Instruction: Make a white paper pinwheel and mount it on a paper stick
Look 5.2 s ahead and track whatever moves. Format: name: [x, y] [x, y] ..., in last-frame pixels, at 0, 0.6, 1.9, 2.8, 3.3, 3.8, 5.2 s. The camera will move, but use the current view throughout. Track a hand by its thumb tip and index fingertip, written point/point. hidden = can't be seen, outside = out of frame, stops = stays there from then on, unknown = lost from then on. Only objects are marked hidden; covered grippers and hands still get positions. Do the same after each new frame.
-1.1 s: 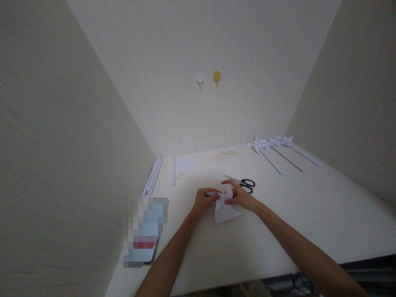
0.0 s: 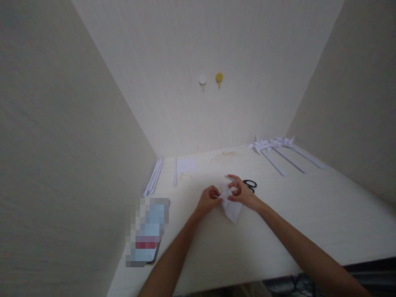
white paper pinwheel head: [229, 203] [228, 203] [220, 192] stops
left hand: [225, 200]/[218, 196] [227, 201]/[219, 195] [217, 191]/[211, 186] [221, 194]/[215, 189] stops
right hand: [228, 199]/[228, 177] [227, 199]/[228, 176] [226, 200]/[224, 199] [224, 193]/[228, 196] [223, 193]/[228, 195] [224, 194]/[228, 195] [223, 194]/[228, 190]

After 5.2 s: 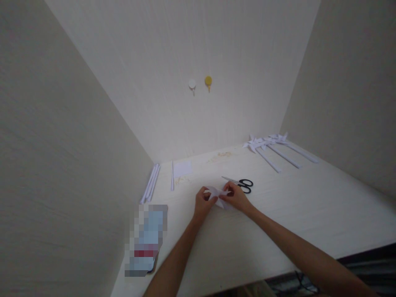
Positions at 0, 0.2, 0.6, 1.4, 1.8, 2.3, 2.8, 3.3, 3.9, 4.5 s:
white paper pinwheel head: [217, 196] [218, 195] [219, 194] [220, 195] [221, 195] [218, 195] [216, 203] [210, 203] [212, 204] [209, 193]
thin wooden toothpick: hidden hidden hidden hidden hidden hidden hidden [181, 180] [184, 180] [214, 177]
left hand: [218, 197]/[213, 192] [219, 197]/[213, 192] [219, 196]/[214, 192] [220, 196]/[213, 190] [220, 198]/[213, 192] [218, 198]/[211, 192] [212, 206]/[212, 196] [206, 208]/[208, 196] [207, 209]/[210, 197] [208, 195]/[206, 189]
right hand: [220, 196]/[225, 192] [220, 196]/[226, 187] [221, 196]/[227, 182] [221, 194]/[227, 182] [220, 196]/[227, 183] [228, 188]/[226, 185] [211, 187]/[215, 190] [182, 181]/[183, 180] [185, 179]/[184, 181] [212, 180]/[215, 180]

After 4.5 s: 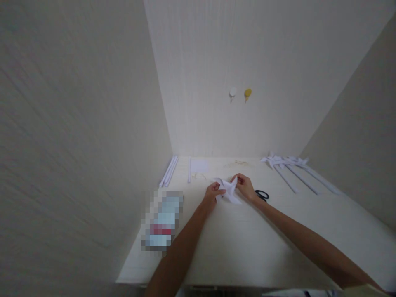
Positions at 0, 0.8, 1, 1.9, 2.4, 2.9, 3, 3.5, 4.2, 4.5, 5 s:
thin wooden toothpick: [233, 178] [237, 189] [237, 192] [235, 194] [234, 195] [235, 194] [235, 194] [236, 194] [235, 195] hidden hidden
left hand: [228, 192]/[225, 186] [231, 190]/[225, 188] [231, 190]/[226, 188] [231, 193]/[229, 190] [232, 194]/[229, 192] [233, 194]/[232, 191] [233, 194]/[232, 191] [232, 192]/[229, 189] [232, 193]/[230, 191] stops
right hand: [231, 180]/[233, 181] [241, 193]/[237, 191] [240, 194]/[237, 194] [237, 194]/[240, 200] stops

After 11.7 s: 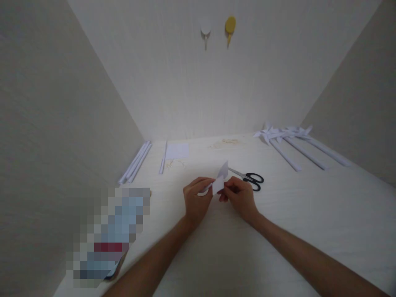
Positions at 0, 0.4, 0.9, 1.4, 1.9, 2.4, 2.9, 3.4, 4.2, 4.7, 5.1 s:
right hand: [219, 186]/[223, 192] [217, 187]/[217, 189] [222, 183]/[218, 185] [222, 182]/[220, 184] [223, 181]/[223, 185] [224, 180]/[224, 186] stops

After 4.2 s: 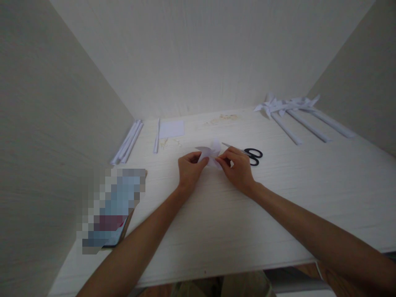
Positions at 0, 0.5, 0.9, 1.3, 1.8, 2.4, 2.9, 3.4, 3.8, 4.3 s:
left hand: [209, 158]/[209, 155] [209, 158]/[209, 155] [209, 158]/[210, 155] [210, 158]/[209, 156] [210, 158]/[210, 156] [210, 158]/[211, 155] [211, 157]/[208, 152] [211, 157]/[206, 149] [211, 157]/[205, 148] [211, 156]/[203, 147]

